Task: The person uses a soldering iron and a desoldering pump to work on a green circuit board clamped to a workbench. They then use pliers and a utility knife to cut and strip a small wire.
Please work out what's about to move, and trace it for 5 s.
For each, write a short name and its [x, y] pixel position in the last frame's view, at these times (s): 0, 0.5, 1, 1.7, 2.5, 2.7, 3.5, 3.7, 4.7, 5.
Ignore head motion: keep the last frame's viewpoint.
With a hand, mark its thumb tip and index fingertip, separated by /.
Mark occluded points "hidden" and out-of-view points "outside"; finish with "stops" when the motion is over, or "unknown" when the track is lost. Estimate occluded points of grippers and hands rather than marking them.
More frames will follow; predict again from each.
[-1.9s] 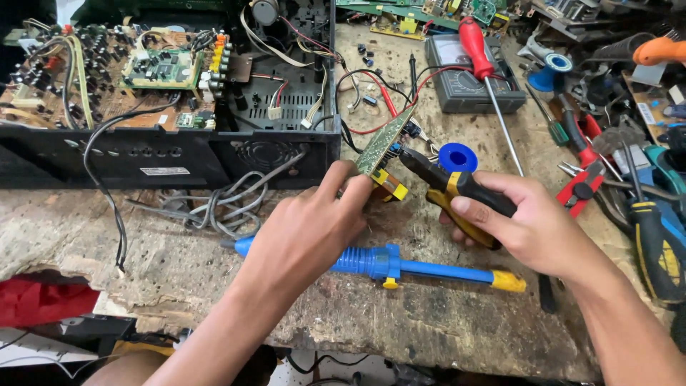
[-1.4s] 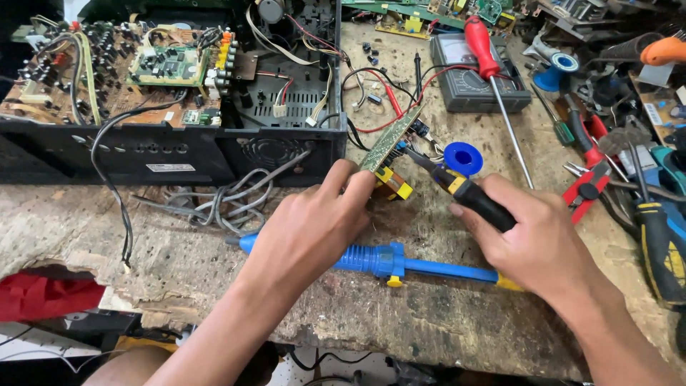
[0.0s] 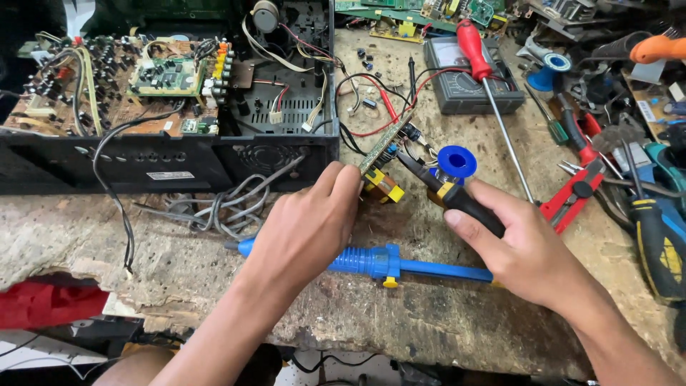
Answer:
green circuit board: [386, 145] [389, 149] [384, 146] [384, 147] [401, 174] [404, 173] [407, 179] [411, 189] stops
yellow and black cutting pliers: [448, 193] [453, 195] [447, 193] [450, 194] [510, 179] [502, 189] [529, 244] [529, 257] [616, 180] [644, 200]
red utility knife: [573, 194] [573, 194] [573, 194] [573, 194] [573, 194] [573, 194] [573, 194] [573, 194] [573, 194] [565, 213]
left hand: [351, 193]/[341, 201] [347, 192]/[342, 198] [341, 187]/[338, 195] [342, 188]/[340, 194] [429, 242]/[378, 217] [409, 234]/[373, 214] [427, 325]/[417, 280] [404, 311]/[419, 281] [459, 281]/[462, 270] [468, 249]/[468, 246]
right hand: [452, 214]/[442, 213] [452, 216]/[441, 200] [448, 215]/[448, 228] [449, 216]/[464, 241] [519, 202]/[526, 211] [513, 215]/[517, 211] [548, 279]/[551, 259] [550, 291]/[563, 276] [622, 212]/[664, 191] [598, 200]/[566, 184]

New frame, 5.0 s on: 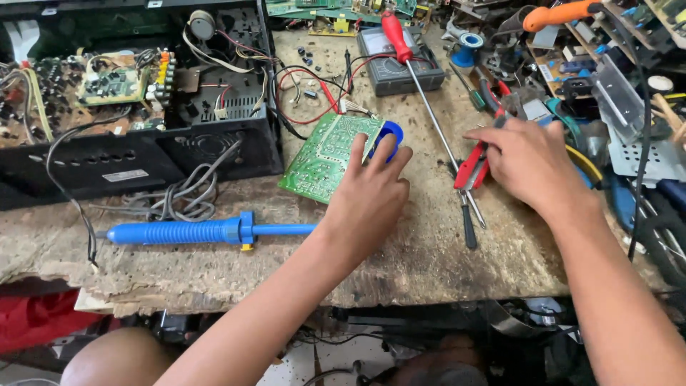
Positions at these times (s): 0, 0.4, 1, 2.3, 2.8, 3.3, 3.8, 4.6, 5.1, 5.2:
yellow and black cutting pliers: [573, 159] [573, 159] [573, 159] [573, 159] [573, 159] [573, 159] [573, 159] [535, 149] [445, 228] [445, 240]
red utility knife: [475, 164] [483, 173] [469, 165] [475, 169] [469, 162] [456, 143] [458, 159] stops
tiny black electronic component: hidden [410, 182] [393, 195] stops
left hand: [391, 202]/[392, 200] [414, 184]/[400, 184] [334, 199]/[324, 136] [396, 241]/[382, 231] [398, 252]/[396, 229] [394, 243]/[391, 235] [394, 243]/[390, 235] [401, 247]/[398, 238] [417, 273]/[409, 253] [415, 280]/[414, 263]
right hand: [493, 147]/[472, 139] [467, 156]/[470, 138] [417, 246]/[416, 200] [482, 171]/[487, 157] [482, 201]/[481, 199] [472, 180]/[468, 167] [539, 171]/[541, 153] [532, 138]/[554, 123] [443, 222]/[440, 204] [443, 236]/[434, 211]

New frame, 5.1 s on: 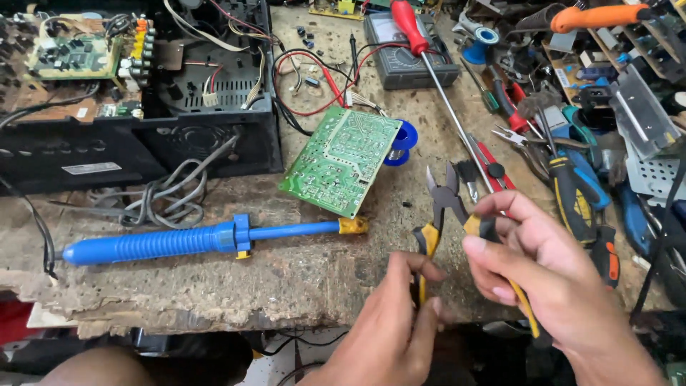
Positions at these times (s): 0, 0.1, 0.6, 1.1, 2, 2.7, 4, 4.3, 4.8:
yellow and black cutting pliers: [456, 238] [445, 249] [481, 227] [448, 226] [441, 206] [397, 264] [386, 256] stops
tiny black electronic component: [406, 204] [406, 204] [406, 204] [406, 204] [401, 197] [399, 189] [407, 203] stops
left hand: [450, 306]/[438, 281] [445, 312]/[443, 292] [435, 316]/[417, 263] [404, 313]/[388, 271] [409, 316]/[392, 270] [458, 330]/[421, 265] [392, 324]/[396, 284] [394, 320]/[399, 270] [402, 314]/[385, 238]
right hand: [475, 246]/[468, 223] [469, 258]/[454, 226] [507, 219]/[474, 230] [443, 209]/[482, 236] [429, 186]/[464, 208] [418, 240]/[416, 277] [426, 217]/[410, 194] [426, 212]/[410, 187] [474, 199]/[467, 168]

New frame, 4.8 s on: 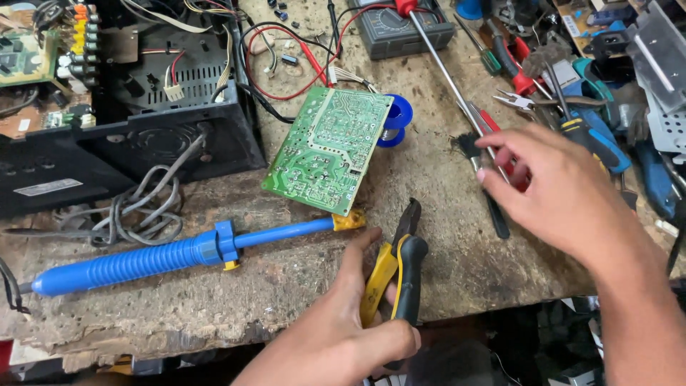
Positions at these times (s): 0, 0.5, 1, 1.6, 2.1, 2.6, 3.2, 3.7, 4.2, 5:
yellow and black cutting pliers: [397, 265] [403, 263] [403, 263] [404, 265] [428, 268] [447, 287] [513, 248] [456, 194] [438, 187] [428, 313]
small black brush: [482, 182] [488, 177] [445, 198] [462, 185] [461, 194] stops
tiny black electronic component: [413, 199] [417, 200] [418, 202] [423, 203] hidden hidden [400, 221] [400, 221] [397, 221] hidden
left hand: [417, 335]/[391, 238] [417, 334]/[401, 282] [421, 333]/[411, 295] [411, 333]/[409, 298] [446, 322]/[445, 293] [468, 349]/[466, 299] [417, 336]/[406, 293] [389, 318]/[368, 267] [392, 318]/[366, 260] [408, 315]/[468, 344]
right hand: [487, 183]/[477, 148] [498, 200]/[489, 171] [457, 205]/[441, 190] [474, 193]/[459, 176] [455, 308]/[457, 254] [496, 356]/[490, 302] [542, 243]/[600, 235] [505, 168]/[531, 180] [476, 178]/[497, 179] [475, 385]/[542, 378]

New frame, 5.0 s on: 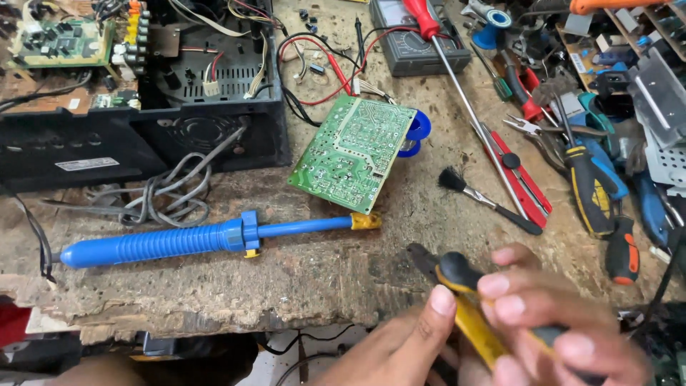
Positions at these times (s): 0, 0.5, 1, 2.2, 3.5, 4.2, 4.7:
yellow and black cutting pliers: [463, 295] [447, 301] [412, 280] [391, 272] stops
red utility knife: [517, 174] [517, 174] [520, 175] [496, 254] [519, 219] [480, 234] [479, 238]
tiny black electronic component: hidden hidden [437, 225] [420, 222] [421, 221] [421, 217] [423, 215]
left hand: [449, 291]/[493, 332] [483, 369]/[487, 303] [434, 289]/[401, 325] [408, 248]/[394, 298] [410, 259]/[381, 307] [401, 263]/[385, 312] [402, 261]/[386, 309]
right hand: [504, 362]/[576, 345] [466, 356]/[520, 315] [542, 199]/[538, 180] [504, 275]/[509, 252] [544, 231]/[535, 214] [508, 234]/[485, 221] [507, 236]/[484, 224]

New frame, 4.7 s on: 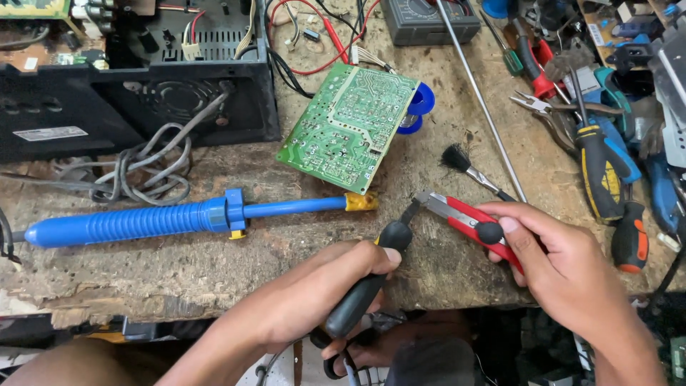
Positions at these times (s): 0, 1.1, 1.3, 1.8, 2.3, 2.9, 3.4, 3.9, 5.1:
yellow and black cutting pliers: [378, 266] [382, 265] [383, 266] [386, 259] [388, 255] [394, 258] [400, 256] [450, 260] [479, 252]
red utility knife: [476, 225] [472, 231] [473, 233] [491, 231] [473, 222] [498, 216] [516, 196] [531, 225] hidden
left hand: [391, 252]/[372, 304] [412, 278]/[373, 311] [412, 287]/[378, 323] [408, 264]/[376, 294] [413, 271]/[392, 304] [407, 278]/[386, 294] [394, 262]/[397, 288] [465, 284]/[441, 276] [448, 361]/[459, 250]
right hand: [506, 223]/[481, 210] [507, 241]/[484, 217] [508, 244]/[486, 219] [504, 253]/[497, 215] [484, 245]/[482, 212] [501, 227]/[501, 198] [510, 229]/[524, 190] [470, 339]/[472, 288] [684, 309]/[489, 129]

